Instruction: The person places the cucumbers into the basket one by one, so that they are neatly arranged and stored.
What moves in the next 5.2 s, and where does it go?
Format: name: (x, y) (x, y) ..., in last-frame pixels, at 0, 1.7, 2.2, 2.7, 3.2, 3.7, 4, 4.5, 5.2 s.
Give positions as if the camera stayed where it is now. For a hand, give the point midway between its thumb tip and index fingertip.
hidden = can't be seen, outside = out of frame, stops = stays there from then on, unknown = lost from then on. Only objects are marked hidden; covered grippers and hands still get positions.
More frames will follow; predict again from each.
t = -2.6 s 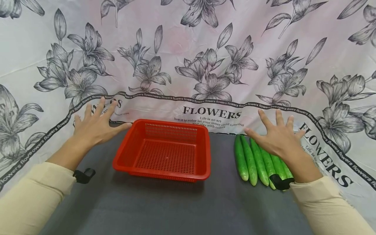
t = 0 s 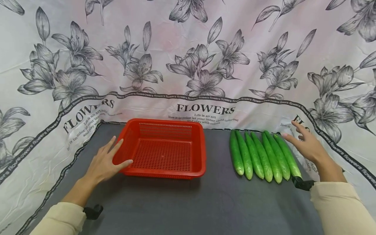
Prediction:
green cucumber: (288, 155) (288, 155) (289, 152) (289, 149) (290, 145) (285, 139) (280, 136) (270, 132) (247, 127)
right hand: (290, 126) (292, 148) unknown

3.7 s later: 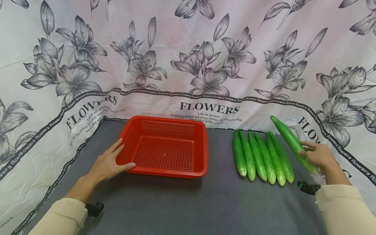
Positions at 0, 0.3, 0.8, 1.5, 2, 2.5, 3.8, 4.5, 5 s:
green cucumber: (293, 143) (288, 139) (278, 134) (257, 128) (232, 123) (209, 123) (172, 131) (164, 146) (161, 156)
right hand: (300, 145) (295, 142) (287, 136) (267, 130) (245, 125) (221, 124) (184, 132) (175, 145) (173, 154)

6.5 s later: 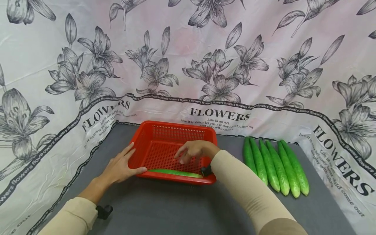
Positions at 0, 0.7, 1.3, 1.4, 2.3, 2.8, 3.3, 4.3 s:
right hand: (181, 161) (196, 140) (217, 134) (222, 133) (258, 131) (278, 134) (293, 140) (303, 154)

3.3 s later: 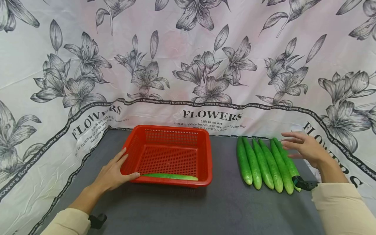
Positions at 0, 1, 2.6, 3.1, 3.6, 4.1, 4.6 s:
green cucumber: (289, 163) (289, 163) (291, 160) (289, 152) (282, 146) (273, 139) (260, 133)
right hand: (283, 137) (294, 151) (298, 164) (299, 155) unknown

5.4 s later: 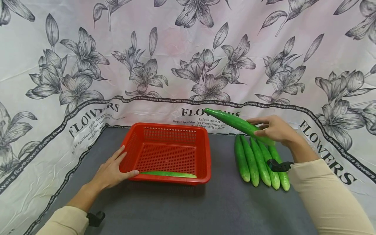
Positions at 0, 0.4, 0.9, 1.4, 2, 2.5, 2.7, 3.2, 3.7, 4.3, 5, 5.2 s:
green cucumber: (240, 125) (222, 123) (196, 126) (179, 132) (168, 140) (165, 155) (164, 158) (165, 165) stops
right hand: (253, 128) (236, 125) (211, 128) (193, 133) (182, 142) (177, 153) (177, 156) (177, 162) (178, 164) (177, 159) (180, 143) (184, 137)

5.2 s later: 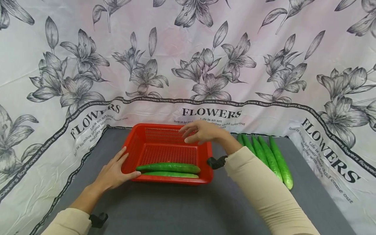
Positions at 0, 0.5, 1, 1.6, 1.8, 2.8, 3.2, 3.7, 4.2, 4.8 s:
right hand: (185, 137) (201, 130) (226, 127) (252, 127) (260, 130) (286, 142) (289, 147) (288, 152) (286, 157) (284, 158)

